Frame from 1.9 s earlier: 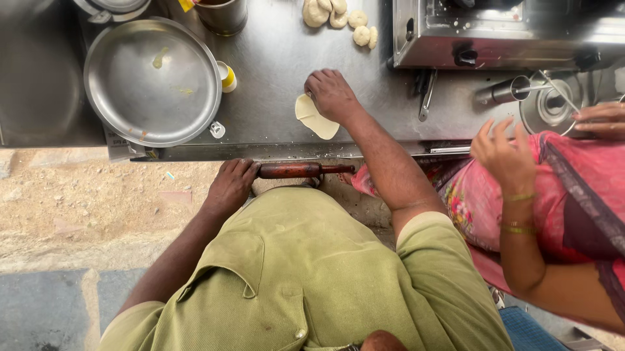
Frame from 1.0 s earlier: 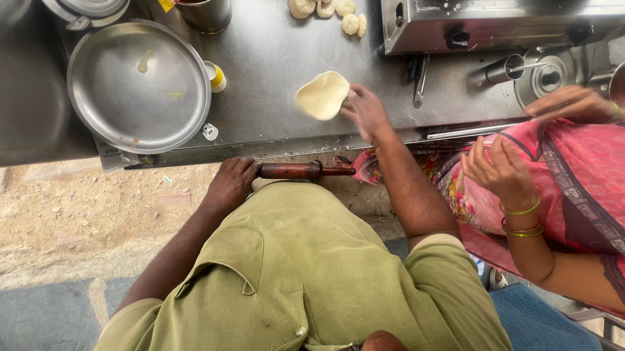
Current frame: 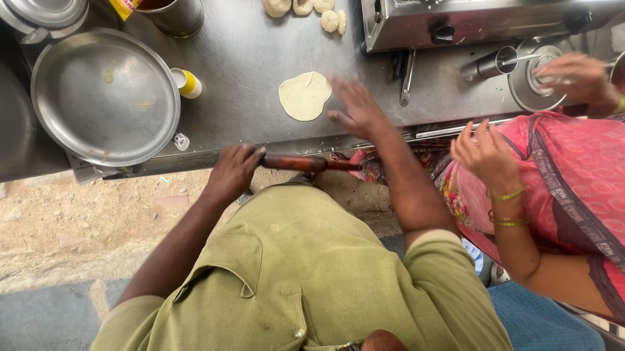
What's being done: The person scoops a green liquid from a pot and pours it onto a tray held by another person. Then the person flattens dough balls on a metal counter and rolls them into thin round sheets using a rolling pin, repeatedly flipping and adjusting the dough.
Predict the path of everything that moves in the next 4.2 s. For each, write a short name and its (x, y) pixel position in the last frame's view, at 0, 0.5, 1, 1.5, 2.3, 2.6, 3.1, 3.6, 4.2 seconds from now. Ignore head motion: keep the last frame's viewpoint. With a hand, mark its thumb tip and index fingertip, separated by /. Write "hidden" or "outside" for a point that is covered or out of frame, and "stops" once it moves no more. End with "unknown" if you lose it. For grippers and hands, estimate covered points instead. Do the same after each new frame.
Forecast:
dark wooden rolling pin: (294, 163) (296, 84) (305, 92) (297, 88) (290, 99) (296, 119) (305, 103) (304, 129) (283, 169)
left hand: (251, 166)/(262, 150) (262, 93)/(255, 75) (272, 104)/(266, 82) (264, 82)/(258, 56) (253, 102)/(247, 82) (256, 123)/(256, 108) (268, 100)/(265, 85) (267, 135)/(267, 112) (245, 175)/(246, 161)
right hand: (326, 114)/(328, 77) (329, 92)/(327, 67) (339, 100)/(337, 78) (321, 101)/(333, 67) (326, 114)/(326, 94) (332, 129)/(331, 106) (336, 117)/(346, 90) (334, 156)/(344, 129) (309, 73)/(310, 72)

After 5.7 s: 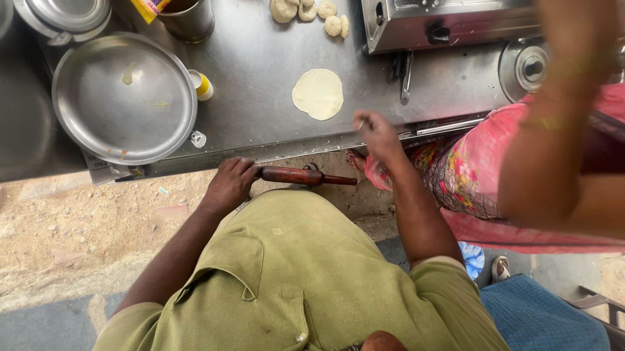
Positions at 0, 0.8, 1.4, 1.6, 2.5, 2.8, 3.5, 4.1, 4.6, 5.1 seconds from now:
dark wooden rolling pin: (291, 175) (297, 105) (309, 112) (313, 107) (324, 79) (313, 113) (306, 128) (316, 95) (297, 152) (276, 179)
left hand: (255, 179)/(257, 165) (264, 116)/(263, 93) (274, 120)/(274, 111) (282, 112)/(280, 89) (304, 59)/(303, 36) (283, 109)/(286, 88) (268, 119)/(276, 108) (290, 81)/(286, 56) (254, 151)/(260, 138) (235, 187)/(237, 173)
right hand: (357, 124)/(357, 115) (329, 122)/(333, 98) (346, 116)/(343, 97) (346, 124)/(351, 101) (348, 93)/(361, 72) (334, 150)/(347, 123) (337, 149)/(339, 128) (335, 121)/(352, 92) (317, 79)/(313, 71) (312, 68)/(315, 65)

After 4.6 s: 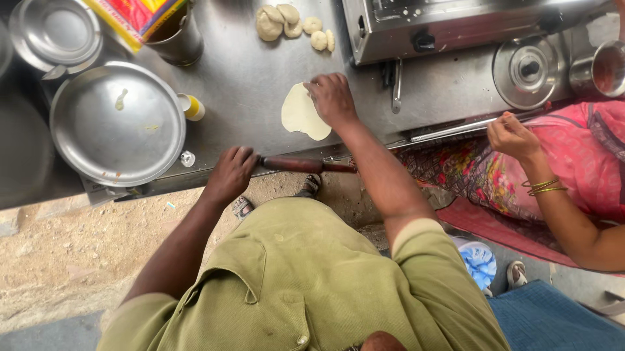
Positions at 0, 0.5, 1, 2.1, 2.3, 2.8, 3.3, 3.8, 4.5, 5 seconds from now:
dark wooden rolling pin: (293, 165) (274, 192) (275, 191) (279, 190) (283, 184) (292, 94) (293, 101) (302, 106) (310, 127) (300, 132)
left hand: (251, 165)/(256, 153) (234, 201)/(235, 188) (233, 200)/(236, 186) (237, 196)/(242, 182) (245, 186)/(247, 174) (255, 95)/(256, 88) (260, 113)/(254, 96) (267, 119)/(266, 99) (266, 135)/(277, 120) (261, 134)/(268, 121)
right hand: (309, 93)/(304, 84) (304, 82)/(307, 79) (299, 114)/(301, 110) (331, 112)/(342, 89) (314, 140)/(318, 102) (325, 95)/(323, 81) (330, 101)/(323, 86) (337, 115)/(337, 92) (348, 133)/(345, 114) (337, 140)/(330, 121)

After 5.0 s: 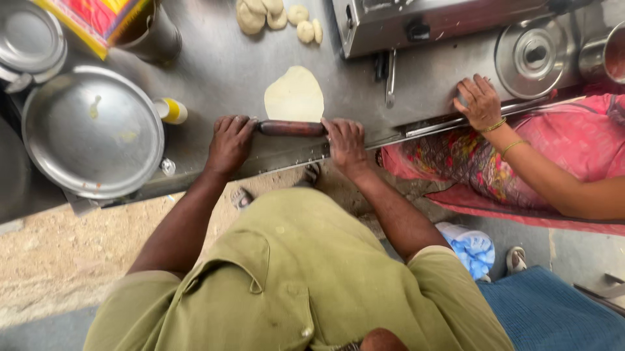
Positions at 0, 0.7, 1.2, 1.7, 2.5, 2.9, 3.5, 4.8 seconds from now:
dark wooden rolling pin: (291, 128) (276, 107) (298, 80) (295, 133) (265, 180) (256, 185) (260, 183) (270, 170)
thin round dough sheet: (294, 97) (294, 97) (294, 97) (294, 97) (294, 99) (296, 99) (296, 133) (434, 93)
left hand: (250, 131)/(257, 117) (237, 106)/(234, 85) (270, 83)/(259, 57) (254, 132)/(260, 117) (227, 188)/(225, 176) (219, 193)/(216, 184) (224, 183)/(223, 174) (231, 173)/(233, 160)
right hand: (330, 135)/(323, 116) (306, 135)/(310, 108) (331, 92)/(334, 64) (339, 139)/(331, 121) (297, 61)/(295, 61) (293, 67)/(297, 60) (300, 126)/(300, 121) (323, 92)/(326, 79)

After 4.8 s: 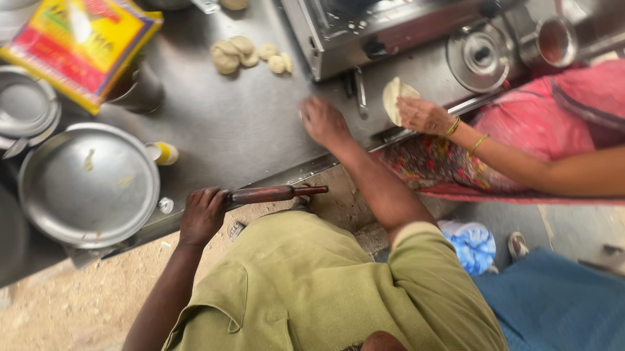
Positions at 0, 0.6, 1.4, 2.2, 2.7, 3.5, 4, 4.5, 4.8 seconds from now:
dark wooden rolling pin: (262, 195) (268, 192) (269, 194) (267, 158) (249, 147) (259, 157) (263, 206) (268, 200) (270, 177)
small pale dough piece: (241, 45) (240, 42) (259, 138) (253, 139) (253, 139) (253, 139) (255, 141) (263, 144) (265, 138)
left hand: (225, 204)/(225, 191) (228, 201)/(227, 188) (232, 201)/(231, 189) (228, 168)/(226, 158) (244, 174)/(205, 150) (221, 177)/(225, 161) (227, 224)/(227, 212) (231, 217)/(232, 206) (232, 192)/(233, 179)
right hand: (300, 115)/(300, 103) (239, 46)/(227, 29) (264, 172)/(260, 133) (303, 162)/(305, 142) (282, 163)/(282, 125) (282, 143)/(277, 128) (247, 126)/(249, 118) (268, 130)/(268, 130) (305, 133)/(304, 120)

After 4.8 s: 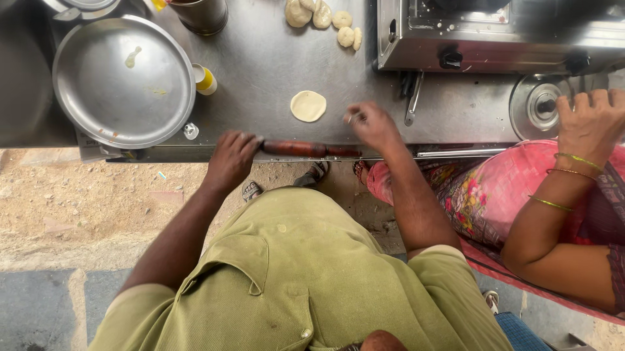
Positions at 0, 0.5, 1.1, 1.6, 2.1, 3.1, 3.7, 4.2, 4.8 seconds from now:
dark wooden rolling pin: (294, 148) (299, 104) (299, 121) (300, 107) (297, 144) (294, 169) (309, 107) (304, 120) (310, 111)
left hand: (253, 148)/(259, 137) (281, 124)/(261, 86) (284, 153)/(258, 111) (285, 123)/(260, 86) (253, 150)/(262, 135) (254, 175)/(261, 162) (268, 108)/(272, 99) (271, 138)/(265, 114) (266, 118)/(271, 103)
right hand: (345, 118)/(349, 106) (321, 129)/(337, 93) (321, 160)/(340, 118) (320, 139)/(343, 97) (300, 91)/(296, 80) (335, 103)/(332, 101) (346, 117)/(350, 106) (335, 142)/(342, 112) (345, 120)/(344, 102)

